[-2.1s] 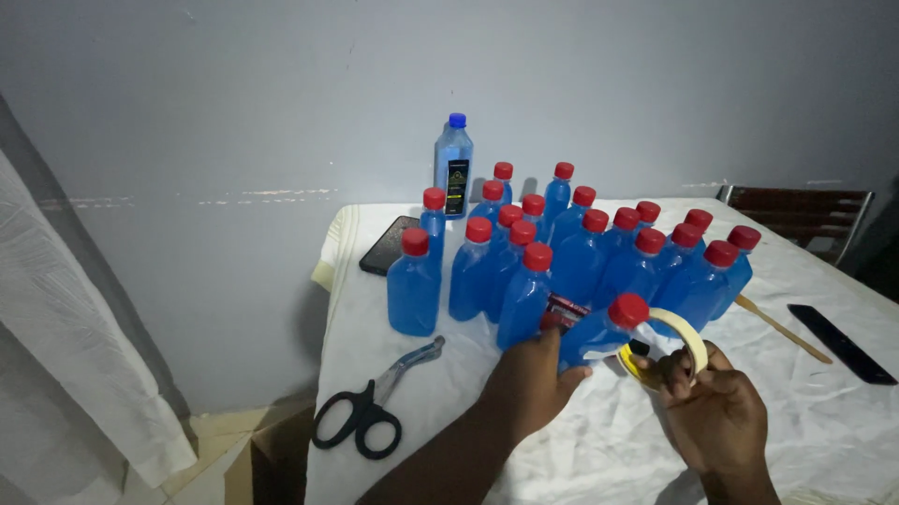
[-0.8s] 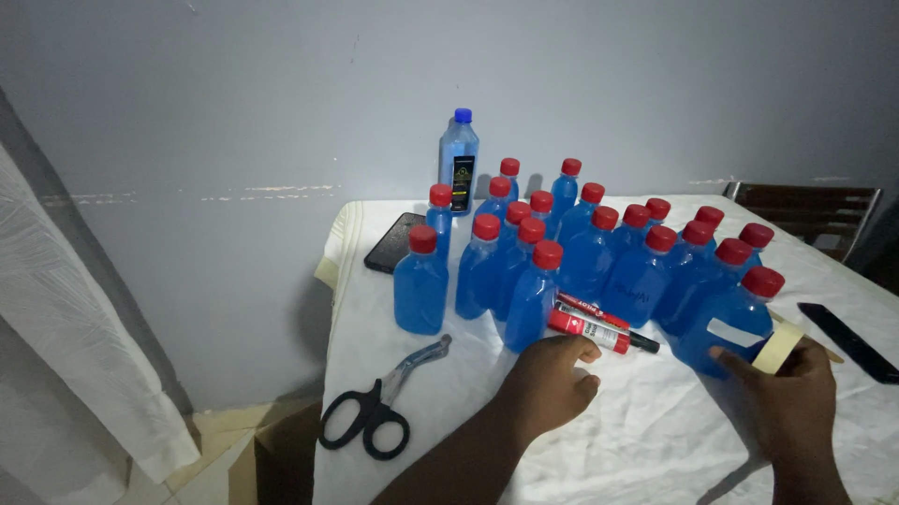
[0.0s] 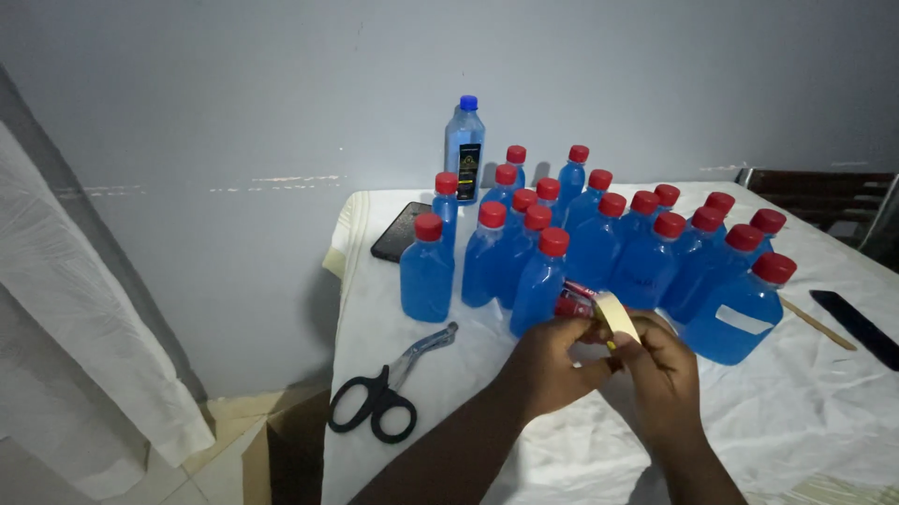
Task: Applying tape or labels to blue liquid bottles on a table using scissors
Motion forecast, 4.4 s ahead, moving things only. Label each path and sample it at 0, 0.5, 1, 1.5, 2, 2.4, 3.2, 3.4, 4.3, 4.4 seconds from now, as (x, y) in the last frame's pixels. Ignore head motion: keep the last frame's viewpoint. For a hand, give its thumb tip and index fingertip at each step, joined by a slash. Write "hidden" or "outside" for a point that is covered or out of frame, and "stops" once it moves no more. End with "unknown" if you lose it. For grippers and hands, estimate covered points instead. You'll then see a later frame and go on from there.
roll of masking tape: (615, 321) (587, 321) (592, 321) (597, 325) (601, 326) (604, 317) (598, 328) (593, 328) (611, 324) (613, 320)
left hand: (619, 362)/(610, 339) (610, 353)/(612, 334) (606, 348)/(614, 338) (595, 369)/(626, 332) (567, 357)/(597, 343) (599, 367)/(594, 362) (612, 369)/(600, 343) (614, 379)/(594, 334) (593, 364)/(595, 347) (590, 364)/(596, 342)
right hand: (620, 334)/(598, 333) (604, 351)/(611, 314) (600, 350)/(609, 327) (642, 317)/(623, 314) (627, 340)/(625, 315) (608, 350)/(633, 325) (606, 358)/(622, 332) (614, 368)/(615, 335) (639, 358)/(632, 329) (642, 359)/(630, 325)

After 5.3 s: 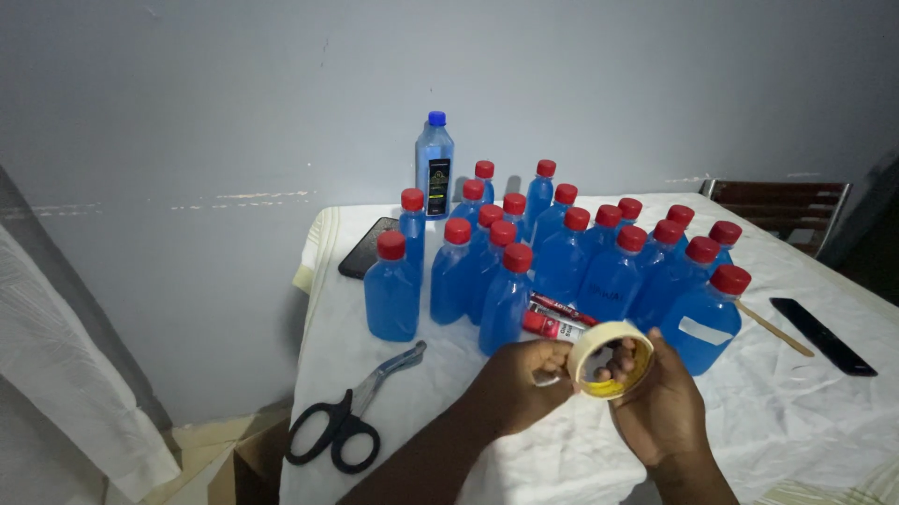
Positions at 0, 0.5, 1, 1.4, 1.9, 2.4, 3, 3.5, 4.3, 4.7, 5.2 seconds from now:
roll of masking tape: (611, 359) (597, 351) (592, 351) (577, 345) (567, 334) (564, 334) (564, 334) (564, 335) (565, 335) (564, 340) (553, 345)
left hand: (579, 390)/(587, 366) (556, 337)/(561, 317) (563, 380)/(566, 337) (579, 391)/(566, 378) (578, 375)/(576, 359) (572, 375)/(568, 352) (569, 376)/(569, 358) (569, 378)/(571, 361) (569, 377)/(571, 360) (570, 372)/(570, 352) (562, 370)/(576, 339)
right hand: (653, 329)/(626, 346) (647, 348)/(614, 320) (632, 340)/(624, 327) (610, 346)/(607, 338) (581, 362)/(594, 340) (580, 364)/(591, 342) (582, 363)/(580, 359) (583, 364)/(581, 359) (583, 361)/(587, 347) (600, 362)/(597, 341) (592, 356)/(585, 337)

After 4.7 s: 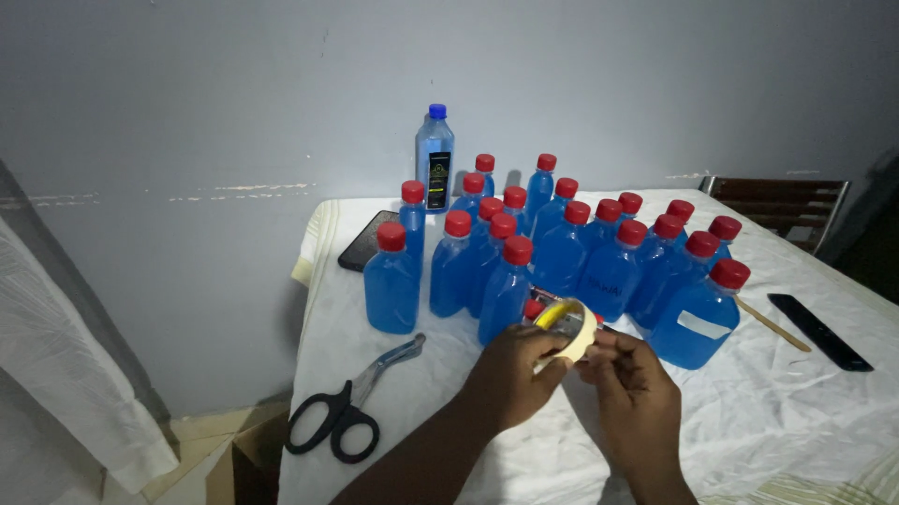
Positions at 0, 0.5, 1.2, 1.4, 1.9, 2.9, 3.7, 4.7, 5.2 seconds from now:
left hand: (570, 364)/(569, 344) (562, 362)/(577, 332) (558, 367)/(576, 353) (557, 366)/(577, 355) (563, 366)/(580, 356) (561, 361)/(578, 345) (560, 368)/(576, 362) (562, 369)/(578, 357) (563, 373)/(574, 368)
right hand: (600, 354)/(597, 334) (592, 348)/(585, 330) (586, 356)/(575, 327) (586, 355)/(576, 326) (592, 353)/(584, 325) (587, 357)/(588, 337) (600, 347)/(591, 344) stops

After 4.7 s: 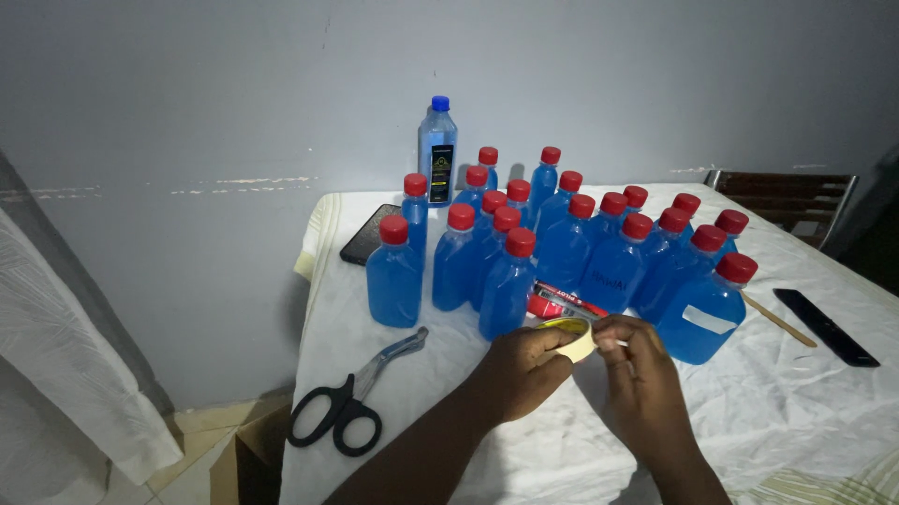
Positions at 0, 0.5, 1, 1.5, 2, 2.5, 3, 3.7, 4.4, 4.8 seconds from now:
roll of masking tape: (566, 339) (566, 340) (570, 344) (572, 344) (578, 353) (574, 366) stops
left hand: (566, 362)/(583, 350) (568, 366)/(578, 362) (582, 360)/(580, 375) (584, 370)/(574, 382) (606, 389)/(558, 399) (602, 405)/(593, 334) (605, 406)/(601, 346) (604, 401)/(598, 338) (604, 398)/(595, 346) (606, 399)/(595, 353)
right hand: (608, 341)/(597, 337) (598, 345)/(596, 340) (625, 330)/(613, 332) (608, 343)/(601, 333) (627, 330)/(622, 327) (617, 337)/(613, 334) (629, 328)/(609, 326) (596, 357)/(585, 341) (604, 350)/(593, 348) (604, 351)/(592, 352)

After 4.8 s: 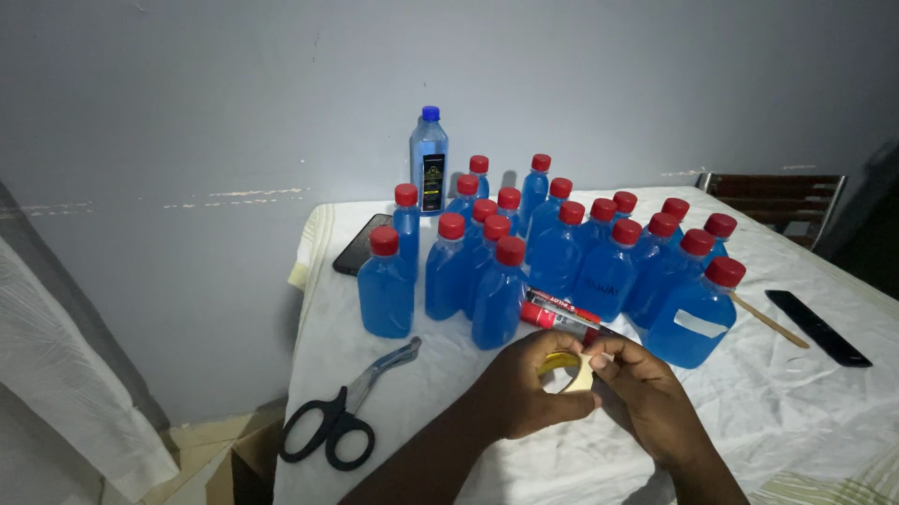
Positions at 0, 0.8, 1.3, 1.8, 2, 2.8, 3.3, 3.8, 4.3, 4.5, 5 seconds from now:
left hand: (598, 407)/(586, 361) (590, 408)/(581, 343) (596, 419)/(589, 354) (599, 408)/(586, 359) (599, 401)/(590, 368) (610, 423)/(591, 347) (589, 420)/(588, 366) (585, 404)/(584, 365) (591, 393)/(583, 377) (586, 391)/(582, 373) (584, 397)/(585, 368)
right hand: (596, 358)/(585, 359) (588, 369)/(587, 351) (597, 359)/(593, 355) (597, 359)/(584, 356) (597, 358)/(584, 355) (614, 352)/(602, 346) (589, 366)/(585, 356) (589, 366)/(583, 358) (592, 364)/(582, 364) (590, 362)/(581, 366) (596, 360)/(589, 362)

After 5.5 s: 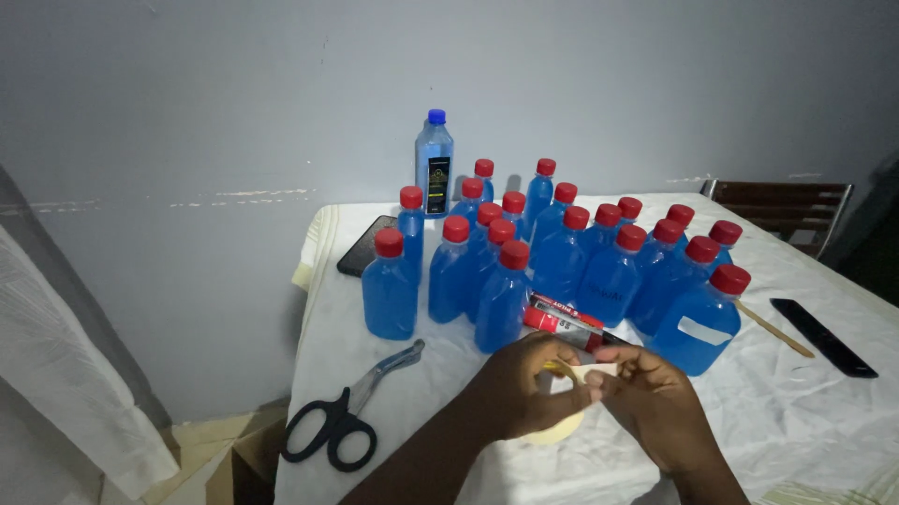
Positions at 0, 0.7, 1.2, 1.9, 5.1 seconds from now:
roll of masking tape: (556, 400) (570, 365) (566, 375) (559, 376) (598, 322)
black-handled scissors: (346, 407) (346, 407) (346, 407) (346, 407) (396, 400)
left hand: (593, 400)/(574, 368) (598, 382)/(584, 364) (596, 378)/(582, 364) (592, 384)/(570, 387) (600, 294)/(591, 295)
right hand: (593, 379)/(594, 357) (641, 373)/(608, 350) (592, 376)/(591, 349) (588, 378)/(584, 376) outside

